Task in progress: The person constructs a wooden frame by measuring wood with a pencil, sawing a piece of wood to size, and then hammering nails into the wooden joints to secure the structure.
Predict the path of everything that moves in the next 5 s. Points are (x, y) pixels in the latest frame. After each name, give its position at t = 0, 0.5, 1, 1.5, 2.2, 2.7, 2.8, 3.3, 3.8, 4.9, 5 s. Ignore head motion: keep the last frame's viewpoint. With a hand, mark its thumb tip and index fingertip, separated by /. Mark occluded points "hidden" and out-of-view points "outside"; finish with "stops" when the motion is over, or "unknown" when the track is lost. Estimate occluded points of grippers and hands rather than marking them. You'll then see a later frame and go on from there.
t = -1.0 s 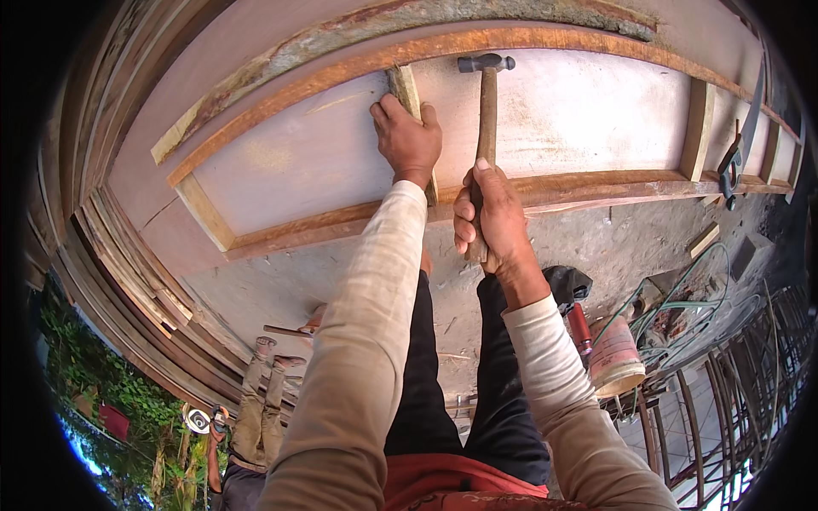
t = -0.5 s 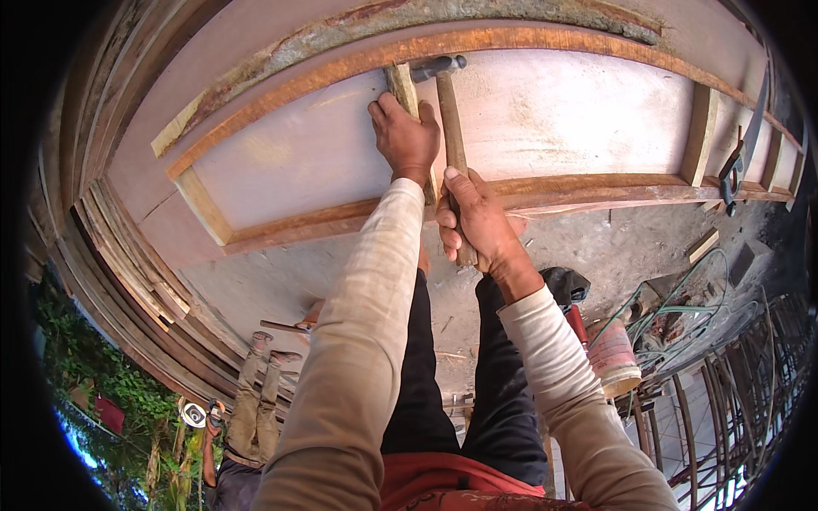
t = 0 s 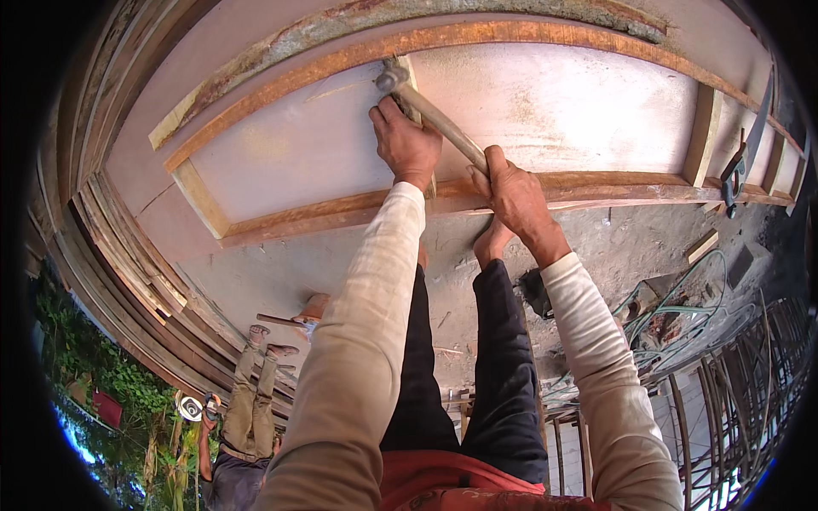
ball-peen hammer with wooden handle: (441, 124) (458, 258) (433, 248) (451, 296) (408, 341) (459, 347) (479, 340) (471, 366) (414, 380) (351, 349) (351, 347)
short pale wooden crosspiece: (414, 121) (407, 127) (385, 123) (413, 132) stops
small metal nails: hidden hidden hidden hidden hidden (578, 292) (575, 302) (486, 361) hidden (368, 356) (371, 351)
left hand: (422, 118)/(387, 109) (417, 110)/(383, 108) (397, 94)/(359, 95) (465, 293)/(464, 283) (421, 329)/(419, 329) (475, 341)/(468, 333) (495, 339)/(491, 324) (491, 369)/(490, 348) (436, 374)/(415, 362) (368, 361)/(375, 354) (372, 357)/(378, 350)
right hand: (467, 182)/(486, 174) (484, 276)/(498, 268) (446, 294)/(458, 289) (465, 345)/(464, 332) (552, 278)/(550, 277) (580, 292)/(573, 291) (581, 304)/(574, 302) (487, 362)/(476, 359) (393, 412)/(383, 403) (367, 345)/(364, 342) (369, 343)/(367, 338)

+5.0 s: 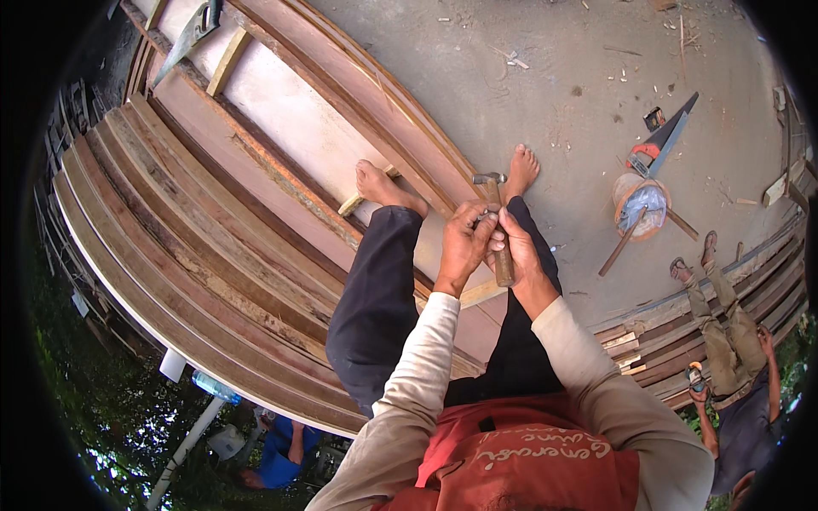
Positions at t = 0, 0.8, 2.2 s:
ball-peen hammer with wooden handle: (498, 227) (469, 206) (512, 163)
small metal nails: (483, 217) (412, 153) (416, 155)
left hand: (493, 216)/(495, 206) (420, 146)/(418, 145) (419, 153)/(419, 150)
right hand: (503, 207)/(493, 211) (462, 233)/(460, 228) (481, 187)/(485, 183)

